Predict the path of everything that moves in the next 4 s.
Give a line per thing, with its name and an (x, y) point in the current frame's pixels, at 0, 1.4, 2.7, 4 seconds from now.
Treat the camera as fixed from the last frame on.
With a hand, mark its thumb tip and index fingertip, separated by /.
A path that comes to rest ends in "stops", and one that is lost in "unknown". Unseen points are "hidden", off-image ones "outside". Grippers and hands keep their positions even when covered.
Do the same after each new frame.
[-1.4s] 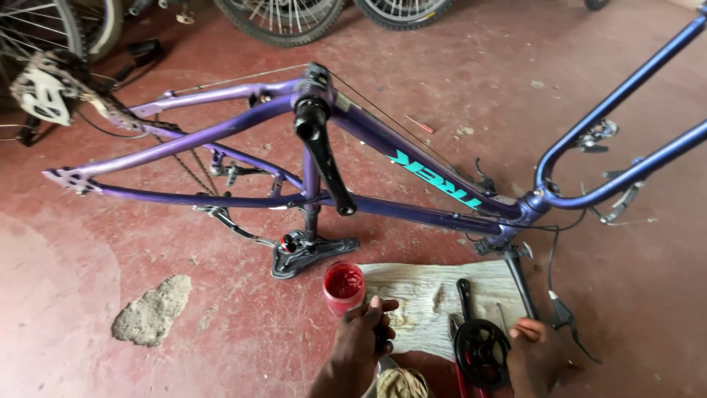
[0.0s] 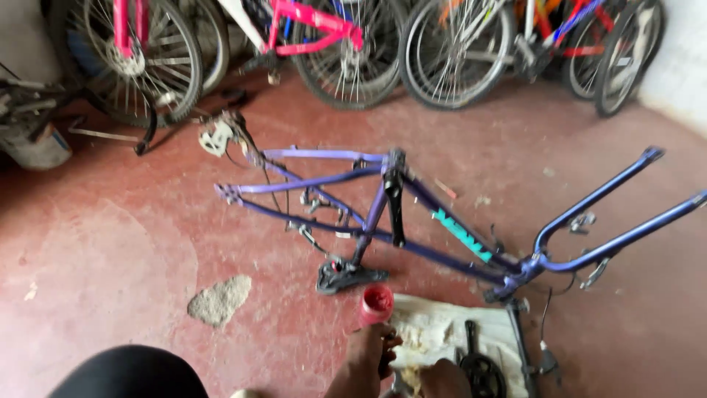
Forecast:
silver hex key: hidden hidden (451, 177) (398, 220)
black crank arm: (394, 207) (394, 207) (396, 224) (392, 205)
left hand: (386, 326)/(393, 330) (309, 152)/(311, 170) (390, 174)/(401, 182) (384, 201)/(391, 208)

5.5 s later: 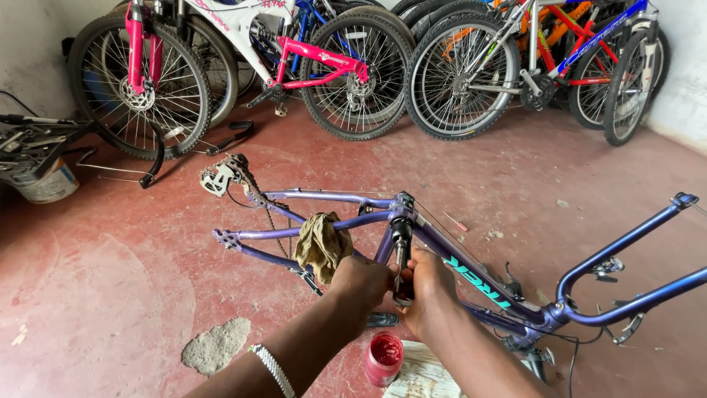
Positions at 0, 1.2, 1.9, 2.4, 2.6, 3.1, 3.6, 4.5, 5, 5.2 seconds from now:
silver hex key: (399, 274) (387, 306) (404, 292) (400, 288) (399, 291) (399, 292) (392, 293) (394, 297) (406, 290) (404, 293)
left hand: (395, 269)/(396, 288) (406, 266)/(391, 282) (403, 265)/(402, 275) (406, 260)/(399, 278) (399, 259)/(398, 276) (411, 257)/(397, 278) (408, 255)/(401, 274) (403, 255)/(393, 270) (412, 256)/(410, 271) (403, 261)/(413, 274)
right hand: (421, 249)/(411, 262) (392, 290)/(388, 301) (394, 285)/(391, 306) (407, 299)/(385, 294) (406, 288)/(384, 291) (399, 282)/(387, 302) (399, 277)/(391, 298) (394, 279)/(399, 314) (405, 287)/(383, 295) (430, 291)/(407, 301)

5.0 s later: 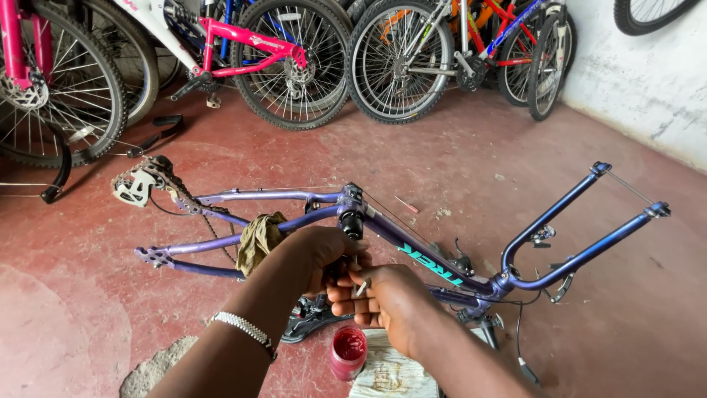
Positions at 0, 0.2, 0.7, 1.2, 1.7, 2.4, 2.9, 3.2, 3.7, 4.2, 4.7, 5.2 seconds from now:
black crank arm: (349, 243) (356, 250) (361, 257) (358, 248) (360, 244) (354, 241) (353, 238) (357, 244) (353, 245) (350, 242) stops
left hand: (366, 244)/(366, 258) (358, 250)/(368, 261) (366, 244)/(366, 257) (353, 249)/(373, 257) (349, 256)/(357, 267) (368, 247)/(365, 268) (372, 249)/(362, 268) (365, 253)/(367, 262) (370, 248)/(363, 268) (358, 245)/(361, 260) (361, 248)/(368, 260) (364, 246)/(360, 263)
right hand: (360, 276)/(339, 287) (385, 277)/(364, 289) (387, 298)/(373, 293) (383, 290)/(368, 281) (357, 304)/(378, 292) (358, 312)/(352, 312) (355, 289)/(339, 285) (362, 292)/(339, 294) (377, 286)/(348, 292) (338, 295)/(364, 307) (359, 283)/(338, 292) (378, 288)/(364, 289)

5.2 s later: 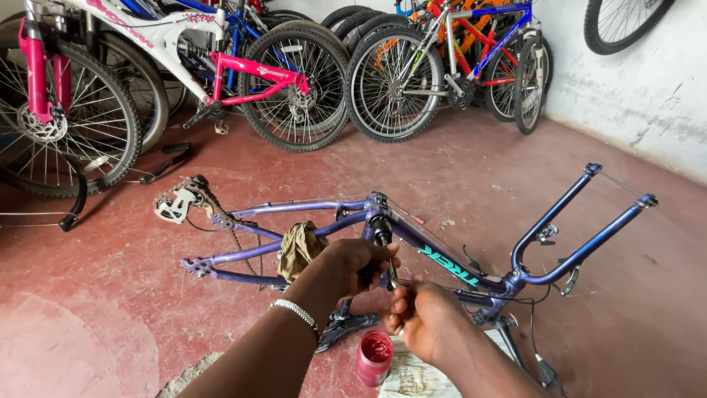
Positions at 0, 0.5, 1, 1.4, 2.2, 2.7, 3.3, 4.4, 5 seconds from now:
silver hex key: (393, 275) (383, 273) (373, 261) (378, 277) (378, 277) (377, 284) (377, 275) (380, 278) (377, 271)
left hand: (395, 246)/(394, 262) (390, 243)/(384, 261) (374, 260)/(373, 268) (378, 253)/(378, 268) (374, 266)/(388, 265) (387, 251)/(383, 272) (386, 252)/(377, 269) (384, 248)/(376, 266) (382, 245)/(376, 267)
right hand: (417, 282)/(405, 283) (375, 282)/(378, 298) (389, 267)/(374, 289) (404, 280)/(379, 289) (386, 275)/(375, 288) (367, 294)/(396, 299) (378, 290)/(395, 267) (399, 286)/(377, 293) (380, 277)/(356, 294)

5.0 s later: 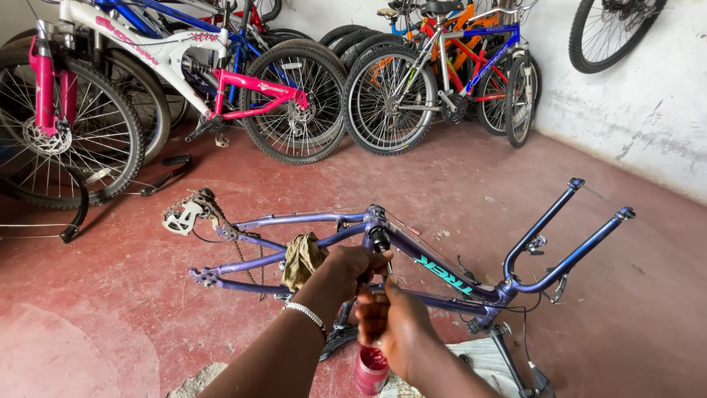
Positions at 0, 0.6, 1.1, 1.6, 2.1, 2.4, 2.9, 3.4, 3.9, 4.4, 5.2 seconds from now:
right hand: (390, 280)/(368, 295) (409, 281)/(386, 294) (397, 277)/(364, 299) (368, 298)/(394, 275) (410, 288)/(395, 291) (377, 295)/(395, 298) (390, 282)/(385, 292) (413, 284)/(390, 297) (395, 279)/(375, 286) (407, 276)/(384, 289) (391, 286)/(390, 294)

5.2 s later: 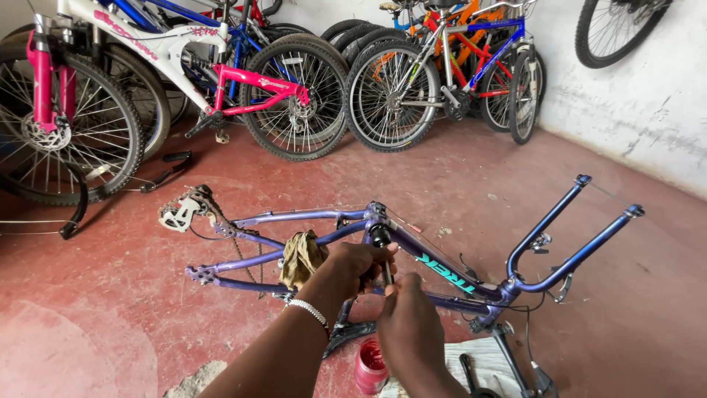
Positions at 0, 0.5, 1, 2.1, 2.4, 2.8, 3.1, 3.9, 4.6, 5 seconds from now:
olive-tan rag: (302, 258) (302, 258) (302, 258) (282, 267) (252, 278) (291, 290) (287, 292) (402, 289) (408, 266) (369, 243)
silver hex key: (388, 273) (392, 274) (391, 281) (386, 274) (350, 299) (381, 277) (391, 268) (366, 236) (312, 234) (322, 274)
black crank arm: (379, 243) (381, 242) (378, 244) (348, 270) (348, 270) (348, 270) (348, 270) (348, 270) (348, 270) (358, 274)
left hand: (396, 244)/(390, 268) (398, 242)/(388, 266) (401, 248)/(390, 266) (337, 232)/(316, 244) (293, 254)/(297, 261) (287, 257)/(283, 255) (284, 252)/(272, 252) (381, 236)/(396, 258) (324, 249)/(339, 270) (333, 283)/(340, 297)
right hand: (391, 288)/(391, 296) (400, 277)/(399, 294) (381, 295)/(409, 317) (385, 290)/(366, 306) (355, 316)/(338, 325) (378, 296)/(367, 295) (387, 286)/(375, 284) (402, 277)/(398, 267) (411, 264)/(408, 262) (377, 231)/(384, 243)

